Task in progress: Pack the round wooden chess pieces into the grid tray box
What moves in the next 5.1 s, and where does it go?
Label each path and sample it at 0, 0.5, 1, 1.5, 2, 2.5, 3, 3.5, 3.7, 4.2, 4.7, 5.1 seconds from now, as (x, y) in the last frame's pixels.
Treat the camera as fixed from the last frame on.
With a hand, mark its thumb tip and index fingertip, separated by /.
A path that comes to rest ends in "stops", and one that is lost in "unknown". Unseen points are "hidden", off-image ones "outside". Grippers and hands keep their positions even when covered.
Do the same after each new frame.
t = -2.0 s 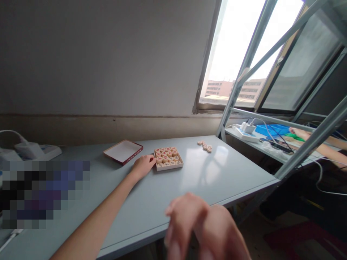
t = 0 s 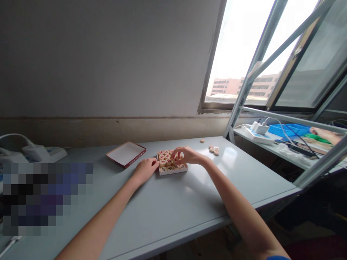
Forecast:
round wooden chess piece: (202, 142) (202, 142) (200, 143) (199, 143) (187, 155) (182, 159) stops
round wooden chess piece: (212, 150) (212, 150) (212, 150) (212, 150) (212, 150) (212, 150) (212, 150) (205, 152) (203, 152) (199, 153) (190, 155) (189, 153)
right hand: (176, 164)/(172, 159) (176, 163)/(179, 161) (198, 143)/(196, 138) (199, 145)/(198, 146) (187, 159)/(185, 157) (184, 163)/(181, 159) (182, 163)/(180, 158) (190, 150)/(188, 148) (203, 149)/(205, 141) (198, 152)/(192, 148) (190, 157)/(184, 153) (189, 155)/(184, 153)

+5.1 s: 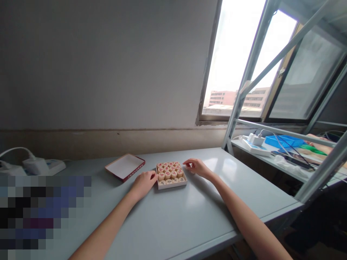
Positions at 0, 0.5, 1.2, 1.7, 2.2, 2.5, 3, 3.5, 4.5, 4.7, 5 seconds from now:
round wooden chess piece: (188, 165) (176, 169) (162, 179) stops
round wooden chess piece: hidden hidden (192, 171) (193, 169) (179, 169) (170, 177) (169, 180) stops
round wooden chess piece: hidden hidden (193, 167) hidden hidden hidden hidden (180, 168) (176, 176) stops
right hand: (187, 167)/(183, 165) (174, 172)/(173, 170) (163, 184)/(159, 181) (192, 166)/(191, 164) (179, 169)/(179, 169) (171, 177)/(170, 177) (175, 169)/(178, 176) (179, 166)/(180, 171) (177, 182)/(173, 175) (179, 178)/(179, 175) (179, 178)/(179, 178)

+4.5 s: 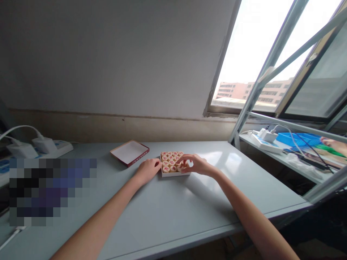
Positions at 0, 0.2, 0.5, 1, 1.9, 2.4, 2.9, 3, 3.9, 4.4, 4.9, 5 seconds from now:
red box lid: (130, 153) (130, 153) (130, 153) (130, 153) (130, 153) (130, 153) (126, 149) (129, 149) (174, 154) (175, 159) (175, 163) (175, 163)
round wooden chess piece: hidden hidden hidden (204, 161) (187, 166) (187, 167) (186, 168) (186, 168) hidden hidden hidden hidden
left hand: (161, 162)/(159, 169) (161, 162)/(159, 169) (161, 162)/(159, 169) (161, 162)/(159, 169) (161, 162)/(160, 170) (160, 162)/(159, 169) (138, 154)/(136, 156) (139, 151)/(138, 155) (154, 151)/(157, 157) (157, 155)/(156, 164) (160, 159)/(158, 167) (160, 161)/(158, 168)
right hand: (181, 171)/(177, 164) (184, 168)/(183, 165) (183, 168)/(183, 167) (201, 161)/(204, 162) (188, 171)/(187, 167) (187, 170)/(186, 167) (189, 159)/(187, 158) (190, 157)/(187, 156) (188, 155)/(195, 165) (188, 162)/(193, 169) stops

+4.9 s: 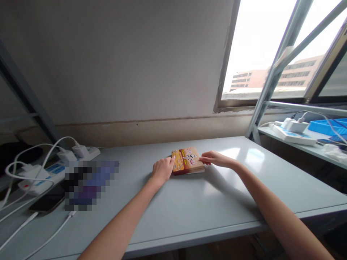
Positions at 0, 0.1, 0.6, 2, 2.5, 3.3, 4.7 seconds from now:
red box lid: (187, 160) (188, 161) (188, 160) (188, 161) (188, 161) (188, 161) (143, 149)
left hand: (173, 158)/(172, 165) (173, 159)/(172, 166) (174, 160)/(172, 166) (176, 161)/(173, 166) (178, 162)/(174, 165) (178, 158)/(172, 163) (155, 153)/(161, 145)
right hand: (199, 158)/(207, 165) (199, 158)/(207, 165) (200, 159)/(208, 166) (200, 161)/(209, 166) (200, 162)/(210, 166) (199, 159)/(209, 166) (200, 152)/(201, 157)

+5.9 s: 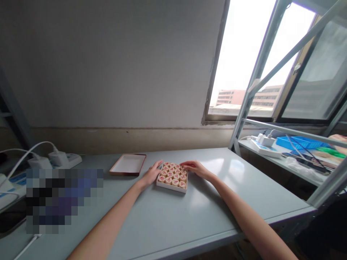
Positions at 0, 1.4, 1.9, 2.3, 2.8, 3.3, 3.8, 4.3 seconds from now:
round wooden chess piece: (183, 178) (187, 180) (187, 180) (187, 180) (188, 179) (201, 177) hidden hidden
round wooden chess piece: (162, 178) (167, 188) stops
round wooden chess piece: (168, 180) (174, 187) stops
round wooden chess piece: (175, 182) (182, 187) stops
round wooden chess piece: (182, 184) (189, 187) stops
round wooden chess piece: (184, 168) hidden (192, 164) stops
round wooden chess piece: (184, 173) (187, 173) (196, 168) stops
left hand: (160, 171)/(163, 161) (162, 169)/(165, 169) stops
right hand: (183, 167)/(180, 167) (187, 175)/(185, 172) (195, 168)/(198, 167) (190, 174)/(186, 172) (189, 183)/(187, 178) (198, 175)/(201, 171) (192, 185)/(188, 182) (191, 192)/(188, 186)

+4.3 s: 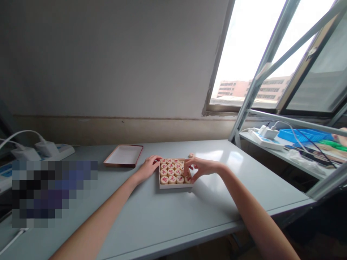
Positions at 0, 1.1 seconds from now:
round wooden chess piece: (189, 178) (200, 168)
right hand: (190, 185)/(186, 178) (198, 168)/(198, 161)

